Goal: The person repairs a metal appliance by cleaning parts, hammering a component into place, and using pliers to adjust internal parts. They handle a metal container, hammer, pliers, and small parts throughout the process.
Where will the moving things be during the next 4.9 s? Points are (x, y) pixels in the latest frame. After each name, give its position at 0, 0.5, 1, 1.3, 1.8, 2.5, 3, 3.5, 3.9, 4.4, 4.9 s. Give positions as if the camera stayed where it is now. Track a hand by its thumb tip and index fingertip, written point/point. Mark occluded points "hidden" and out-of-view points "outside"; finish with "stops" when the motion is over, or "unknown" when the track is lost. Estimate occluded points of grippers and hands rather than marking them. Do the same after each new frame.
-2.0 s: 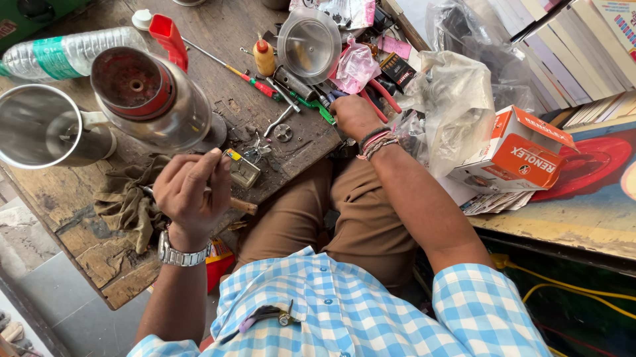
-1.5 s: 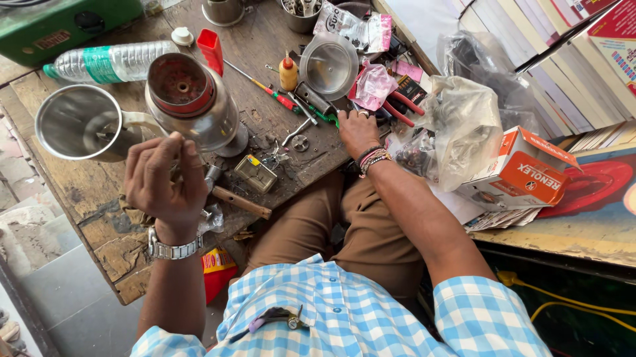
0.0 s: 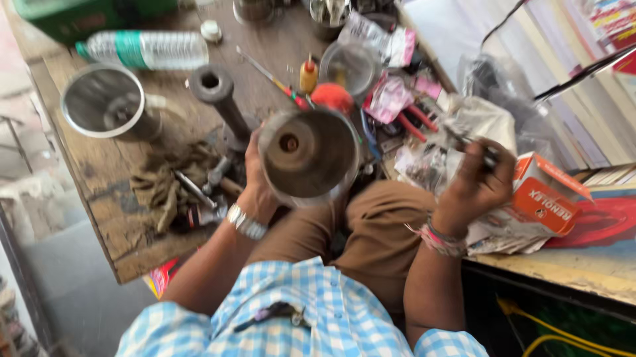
steel mixer jar with red handle and base: (310, 154) (311, 136) (317, 143) (308, 153) (327, 146) (322, 161) (326, 155) (326, 159) (334, 159) (342, 156) (345, 156)
metal T-handle reamer tool: (467, 146) (353, 170) (348, 170) (336, 167) (376, 143) (371, 155) (380, 154) (378, 153) hidden hidden hidden
left hand: (261, 119)/(289, 114) (263, 109)/(281, 107) (273, 102)/(302, 106) (269, 113)/(294, 118) (269, 156)/(275, 121) (277, 143)/(291, 154) (274, 142)/(304, 161) (280, 150)/(291, 149) (276, 159)/(280, 144) (291, 178)/(295, 143) (292, 173)/(296, 141)
right hand: (477, 140)/(480, 141) (369, 191)/(378, 185) (357, 208)/(364, 190) (356, 192)/(344, 181) (384, 126)/(376, 126) (378, 139)/(369, 136) (383, 137)/(374, 136) (383, 139)/(374, 135) (390, 139)/(381, 137) (396, 136)/(387, 132) (396, 132)/(386, 126)

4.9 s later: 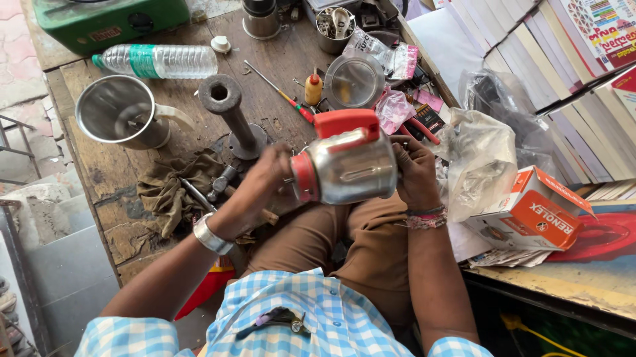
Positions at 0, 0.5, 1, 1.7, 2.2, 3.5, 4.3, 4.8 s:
steel mixer jar with red handle and base: (348, 167) (352, 157) (353, 167) (343, 165) (349, 161) (327, 147) (343, 154) (347, 156)
left hand: (295, 182)/(299, 151) (299, 182)/(298, 140) (301, 197)/(295, 144) (296, 178)/(314, 164) (278, 155)/(310, 157) (273, 132)/(302, 129) (287, 150)/(316, 165) (282, 151)/(315, 171)
right hand: (398, 144)/(388, 138) (406, 143)/(395, 139) (401, 145)/(390, 142) (394, 146)/(385, 144) (400, 145)/(388, 141) (352, 155)/(352, 136) (395, 133)/(385, 130) (395, 134)/(384, 131)

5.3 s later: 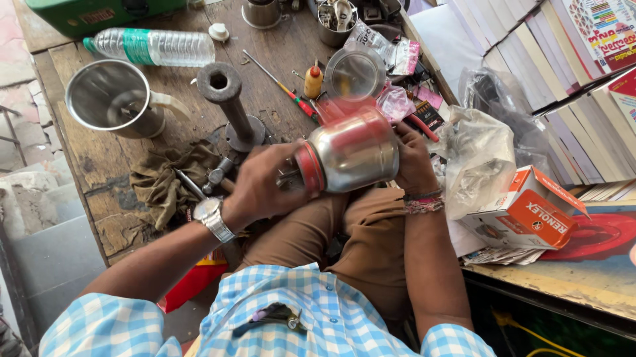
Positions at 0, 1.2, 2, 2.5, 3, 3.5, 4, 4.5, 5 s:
steel mixer jar with red handle and base: (350, 152) (327, 154) (239, 176) (207, 175) (211, 166) (219, 162) (285, 162) (305, 161) (307, 169)
metal T-handle reamer tool: hidden (374, 142) (426, 125) (416, 130) stops
metal mixer blade with shaft: hidden hidden hidden (291, 159) (285, 163) (297, 150) (346, 132) (305, 159) (298, 149)
left hand: (293, 168)/(305, 167) (294, 176)/(282, 141) (224, 160)/(247, 153) (205, 161)/(229, 152) (211, 159)/(233, 150) (215, 159)/(237, 151) (236, 149)/(260, 147) (267, 131)/(290, 136) (271, 133)/(291, 141)
right hand: (388, 132)/(377, 125) (381, 131)/(372, 132) (446, 127)/(441, 125) (331, 150)/(333, 143) (283, 170)/(285, 154) (300, 157)/(300, 149) (358, 131)/(353, 116) (314, 167)/(314, 143) (311, 173)/(318, 159)

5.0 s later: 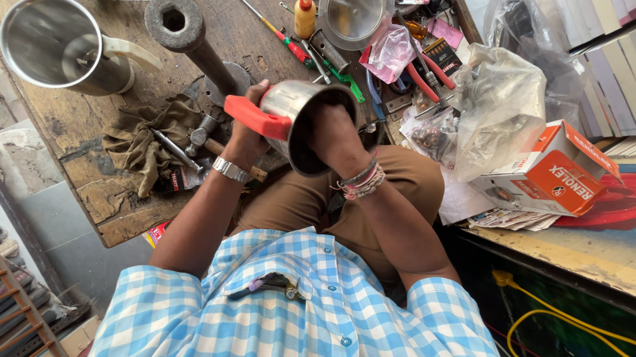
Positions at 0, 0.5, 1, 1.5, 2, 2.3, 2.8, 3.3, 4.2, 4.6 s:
steel mixer jar with red handle and base: (303, 124) (288, 90) (319, 108) (311, 95) (290, 96) (282, 121) (306, 91) (294, 77) stops
metal mixer blade with shaft: (290, 103) (283, 91) (314, 96) (324, 85) hidden hidden hidden (236, 124) (254, 120) (251, 121)
red-handled pliers: (426, 69) (426, 69) (426, 69) (426, 69) (426, 69) (426, 69) (426, 69) (426, 69) (412, 68) (419, 63)
left hand: (260, 83)/(284, 91) (262, 68)/(294, 62) (274, 73)/(278, 61) (232, 87)/(229, 76) (329, 108)/(326, 68) (309, 120)/(308, 80) (277, 107)/(293, 89) (221, 126)/(234, 105) (236, 112)/(253, 110) (235, 123)/(250, 118)
right hand: (307, 128)/(315, 113) (351, 67)/(350, 54) (340, 79)/(311, 70) (365, 76)/(331, 65) (341, 79)/(348, 46) (296, 144)/(325, 62) (347, 95)/(396, 29) (275, 89)/(310, 30) (412, 70)/(420, 68) (416, 75)/(428, 62)

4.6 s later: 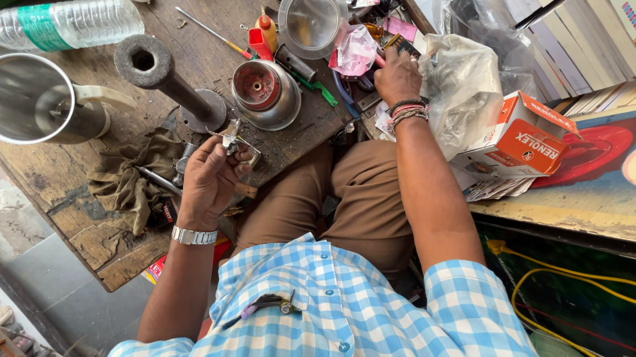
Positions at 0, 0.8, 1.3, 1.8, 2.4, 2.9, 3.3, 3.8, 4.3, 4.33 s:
metal mixer blade with shaft: (233, 142) (232, 137) (232, 67) (240, 69) (233, 69) (233, 69) (242, 59) stops
red-handled pliers: (382, 60) (346, 45) (303, 92) (291, 93) (284, 97) (282, 100) (292, 88) stops
small pink plastic bag: (355, 51) (402, 24) stops
left hand: (217, 147)/(230, 139) (211, 131)/(227, 128) (215, 53)/(224, 59) (231, 54)/(241, 62) (258, 67)/(249, 65) (262, 65)/(241, 65) (244, 58)/(231, 51) (237, 59)/(240, 70) (245, 59)/(246, 69) (245, 60)/(245, 68)
right hand: (382, 71)/(390, 57) (371, 53)/(360, 39) (312, 132)/(301, 110) (304, 132)/(299, 116) (290, 128)/(298, 117) (292, 128)/(289, 112) (300, 118)/(296, 111) (295, 122)/(294, 118) (300, 116)/(298, 102) (301, 116)/(299, 104)

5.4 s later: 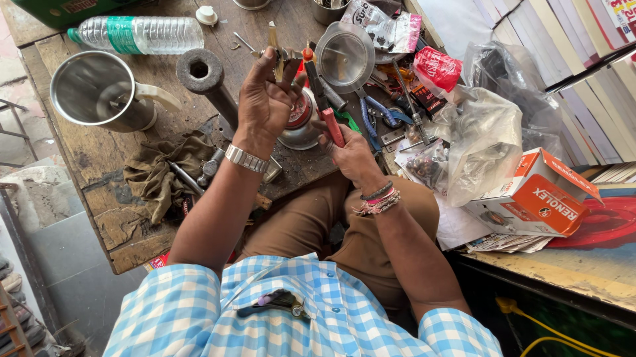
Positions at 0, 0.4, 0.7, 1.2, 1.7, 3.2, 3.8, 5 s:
steel mixer jar with red handle and base: (300, 119) (300, 119) (300, 119) (300, 119) (300, 119) (300, 119) (300, 119) (342, 108)
metal mixer blade with shaft: (277, 57) (288, 66) (283, 72) (279, 84) (278, 80) (299, 102) (271, 160) (347, 109)
red-handled pliers: (325, 111) (325, 109) (327, 111) (321, 116) (326, 110) (395, 106) stops
left hand: (268, 55)/(273, 59) (278, 68)/(290, 70) (293, 74)/(281, 71) (312, 89)/(278, 87) (306, 85)/(277, 84) (275, 108)/(275, 96) (263, 168)/(268, 149) (342, 119)/(339, 98)
right hand: (318, 139)/(315, 126) (315, 136)/(316, 123) (325, 142)/(326, 134) (327, 147)/(321, 137) (328, 132)/(325, 112) (311, 101)/(312, 92) (284, 162)/(278, 148) (382, 97)/(359, 85)

